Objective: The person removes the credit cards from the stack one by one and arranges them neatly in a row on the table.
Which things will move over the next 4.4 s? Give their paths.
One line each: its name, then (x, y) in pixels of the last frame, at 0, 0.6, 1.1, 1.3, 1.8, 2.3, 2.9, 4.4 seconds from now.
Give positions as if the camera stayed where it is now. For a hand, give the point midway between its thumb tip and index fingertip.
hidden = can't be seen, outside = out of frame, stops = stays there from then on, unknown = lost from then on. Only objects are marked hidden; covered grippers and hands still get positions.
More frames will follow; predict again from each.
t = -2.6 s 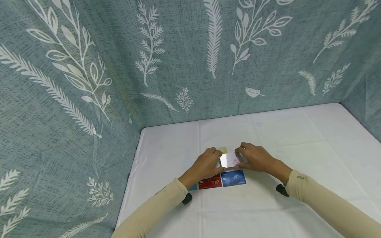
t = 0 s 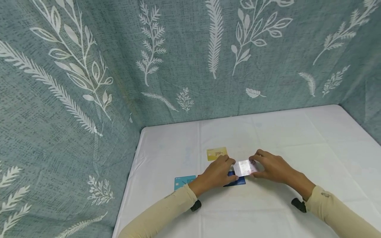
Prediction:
pale lilac floral card: (245, 167) (248, 170) (250, 171) (252, 172) (254, 173) stops
left hand: (227, 169) (229, 172) (231, 172) (233, 173) (235, 173) stops
right hand: (241, 167) (244, 170) (246, 171) (247, 171) (250, 172) stops

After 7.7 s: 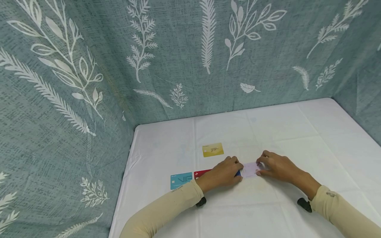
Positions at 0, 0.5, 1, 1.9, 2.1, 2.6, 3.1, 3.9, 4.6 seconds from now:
left hand: (234, 170) (228, 167) (217, 161) (199, 149) stops
right hand: (248, 167) (242, 161) (228, 155) (210, 148) stops

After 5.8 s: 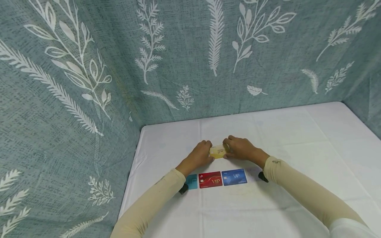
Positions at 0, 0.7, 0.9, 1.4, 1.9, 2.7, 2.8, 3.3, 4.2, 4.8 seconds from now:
gold credit card: (218, 151) (219, 151) (220, 151) (222, 150) (224, 151) (227, 152) (228, 152) (232, 154) (239, 156) (242, 158)
left hand: (205, 151) (206, 150) (207, 150) (208, 151) (209, 151) (213, 152) (214, 152) (217, 154) (223, 156) (227, 158)
right hand: (216, 150) (216, 149) (217, 150) (219, 150) (221, 150) (225, 151) (226, 151) (229, 153) (236, 155) (240, 157)

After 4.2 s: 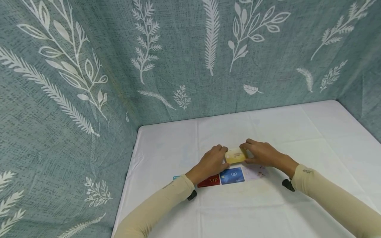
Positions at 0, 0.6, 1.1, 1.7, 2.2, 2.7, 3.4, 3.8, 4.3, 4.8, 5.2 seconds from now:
gold credit card: (236, 155) (240, 157) (243, 158) (248, 160) (252, 160) (255, 161) (261, 163) (264, 163) (271, 165) (276, 166) (281, 167)
left hand: (221, 155) (224, 157) (227, 158) (231, 159) (235, 160) (238, 161) (242, 163) (246, 163) (251, 165) (256, 166) (260, 166)
right hand: (233, 155) (237, 156) (240, 158) (244, 159) (248, 159) (253, 160) (258, 162) (261, 162) (267, 164) (272, 165) (277, 166)

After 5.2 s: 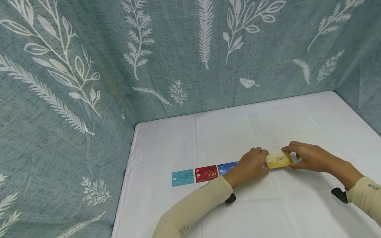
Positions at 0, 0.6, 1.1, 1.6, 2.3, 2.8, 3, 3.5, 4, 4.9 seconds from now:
left hand: (258, 160) (259, 159) (259, 160) (259, 159) (259, 160) (259, 159) (260, 160) (259, 160) (251, 157) (227, 152)
right hand: (275, 159) (275, 159) (275, 159) (275, 159) (273, 158) (274, 158) (273, 158) (271, 157) (267, 153) (264, 149)

